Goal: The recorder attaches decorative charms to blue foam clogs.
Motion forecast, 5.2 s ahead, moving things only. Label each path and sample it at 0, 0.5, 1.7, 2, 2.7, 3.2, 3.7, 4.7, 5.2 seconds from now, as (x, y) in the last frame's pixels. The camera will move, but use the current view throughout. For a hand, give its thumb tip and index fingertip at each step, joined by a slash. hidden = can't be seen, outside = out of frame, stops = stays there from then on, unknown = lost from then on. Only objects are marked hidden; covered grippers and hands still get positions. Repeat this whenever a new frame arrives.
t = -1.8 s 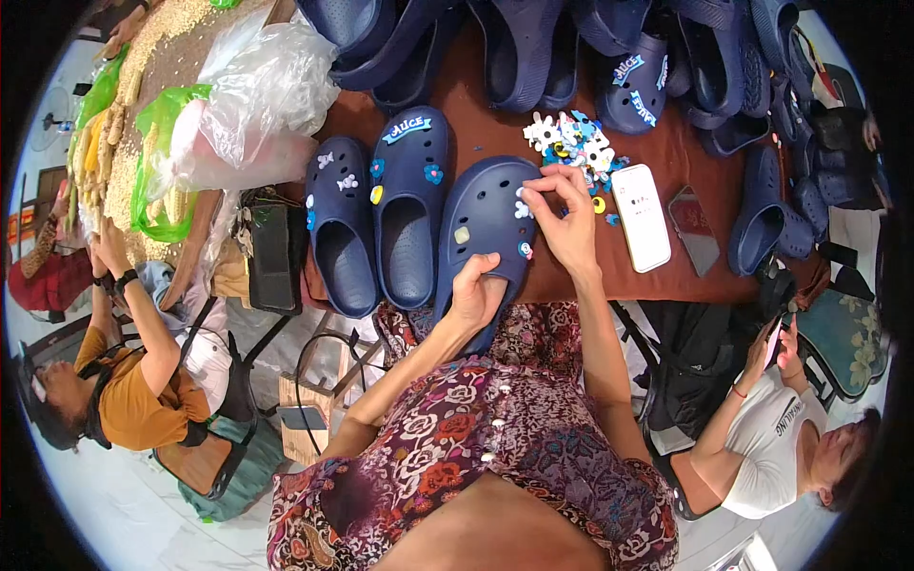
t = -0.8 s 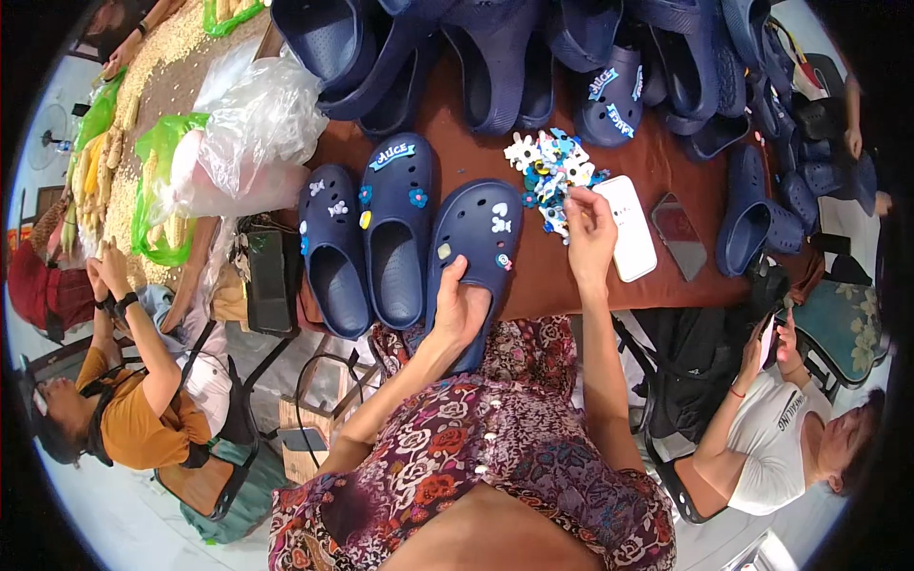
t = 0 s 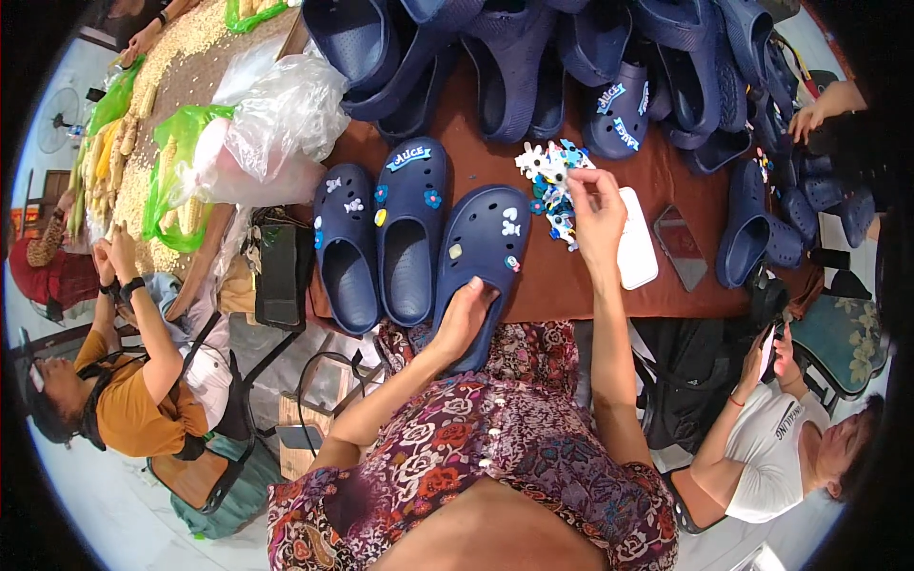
white cartoon shoe charm: (558, 174) (500, 218) (498, 205) (480, 216) stops
left hand: (471, 279)/(491, 261) (482, 243)/(489, 228) (498, 308)/(503, 299) (489, 283)/(497, 262) (476, 258)/(490, 233) (481, 260)/(492, 233) (484, 261)/(493, 233) (489, 267)/(497, 241) (488, 265)/(494, 241)
right hand: (571, 181)/(573, 174) (522, 237)/(517, 231) (510, 188)/(505, 181) (483, 204)/(482, 196) (478, 204)/(479, 197) (483, 215)/(483, 205) (485, 219)/(485, 197) (489, 222)/(480, 197) (485, 220)/(487, 205)

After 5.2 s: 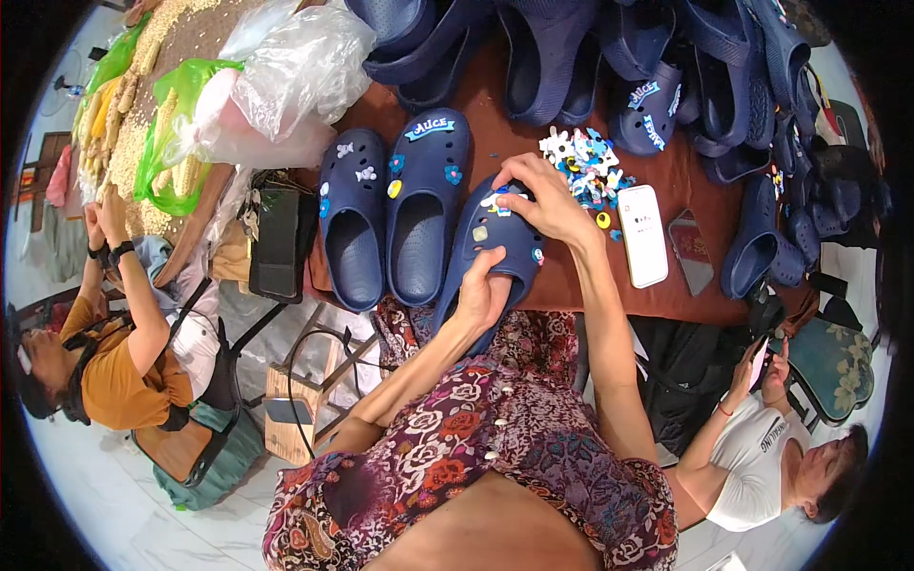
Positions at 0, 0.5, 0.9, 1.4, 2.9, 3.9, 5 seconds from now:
navy foam clog with charms: (491, 257) (493, 253) (492, 255) (492, 250) (498, 209) (697, 43) outside
white cartoon shoe charm: (496, 204) (498, 203) (497, 201) (499, 202) (485, 145) outside hidden
left hand: (501, 248)/(508, 223) (498, 244)/(509, 218) (499, 245)/(509, 222) (490, 239)/(507, 217) (480, 210)/(501, 191) (566, 231)/(578, 199) (522, 252)/(529, 233)
right hand: (502, 201)/(505, 186) (515, 191)/(515, 168) (499, 213)/(505, 183) (530, 186)/(528, 168) (529, 264)/(555, 213) (689, 126)/(695, 103) outside

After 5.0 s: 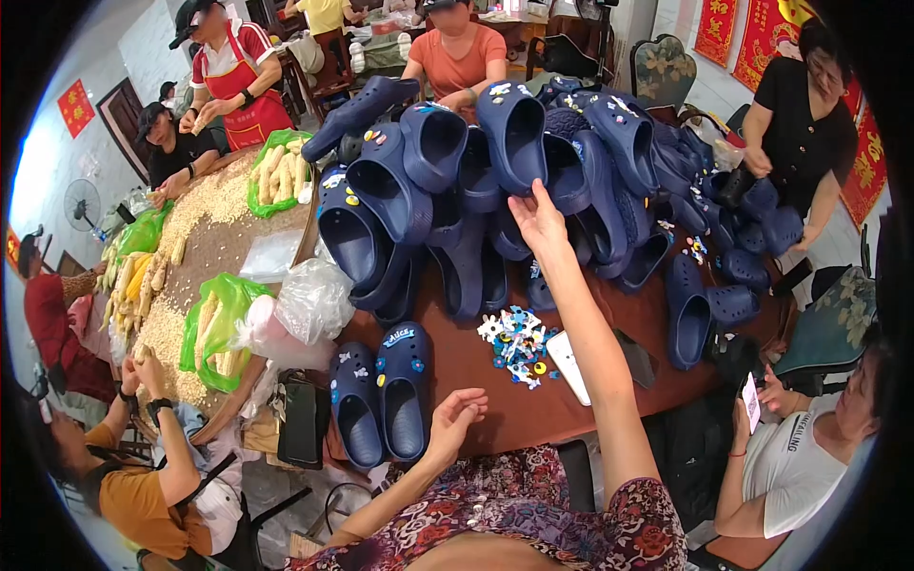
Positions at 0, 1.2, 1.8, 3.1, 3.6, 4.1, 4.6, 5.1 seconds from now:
left hand: (477, 406)/(481, 393) (528, 467)/(536, 458) (558, 519)/(567, 517) (594, 567)/(595, 567) outside outside outside outside
right hand: (535, 177)/(527, 182) (583, 531)/(579, 526) outside outside outside (617, 548)/(630, 543) (662, 551)/(669, 547) outside

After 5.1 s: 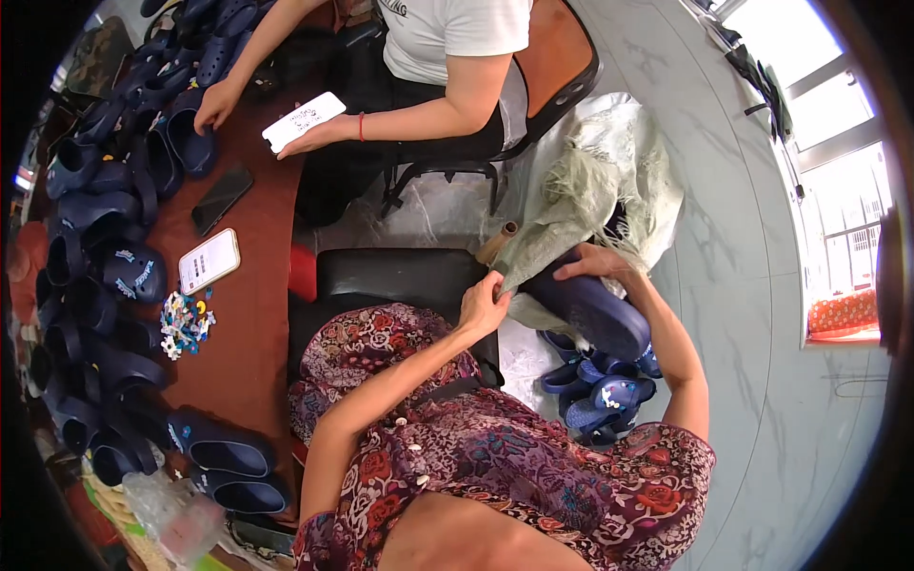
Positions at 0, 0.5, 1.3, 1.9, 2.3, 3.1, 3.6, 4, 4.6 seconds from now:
plain navy foam clog: (588, 307) (591, 339) (335, 370) (210, 381) (200, 391) stops
plain navy foam clog: hidden (530, 279) (371, 339) (274, 373) (237, 393) (254, 383) (266, 381) (269, 391) (288, 431)
left hand: (509, 293)/(500, 287) (497, 264)/(488, 259) (251, 412)/(244, 375) (215, 416)/(190, 418) (232, 416)/(204, 409) (257, 398)/(231, 411) (257, 409)/(240, 411) (254, 431)/(239, 414) (255, 505)/(241, 457)
right hand: (558, 280)/(549, 264) (586, 295)/(572, 279) (286, 308)/(286, 325) (195, 351)/(198, 354) (187, 356)/(185, 354) (234, 343)/(226, 341) (244, 342)/(244, 344) (243, 338)/(243, 341) (245, 325)/(243, 328)

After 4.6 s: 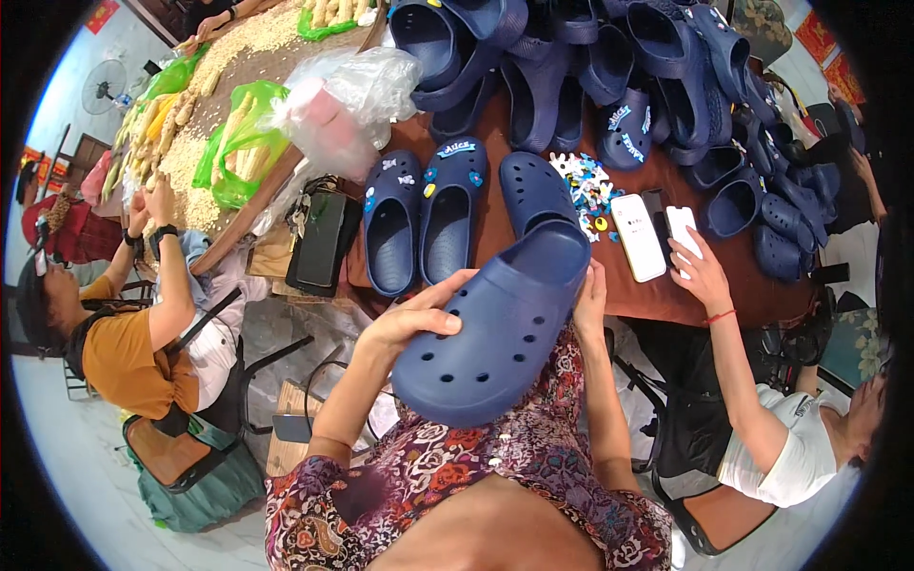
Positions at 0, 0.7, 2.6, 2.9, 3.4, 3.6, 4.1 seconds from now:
plain navy foam clog: (540, 211) (540, 211) (547, 233) (531, 232) stops
plain navy foam clog: (497, 321) (465, 286) (472, 191) (436, 184) (418, 189) stops
left hand: (460, 324)/(486, 277) (424, 254)/(489, 245) (444, 240)/(431, 191) (400, 237)/(391, 193) (382, 238)/(373, 203) (389, 238)/(370, 204) (532, 310)/(543, 278)
right hand: (587, 267)/(579, 257) (573, 274)/(558, 261) (573, 255)/(584, 239) (562, 254)/(571, 238) (559, 258)/(571, 239) (558, 258)/(572, 240) (591, 266)/(595, 255)

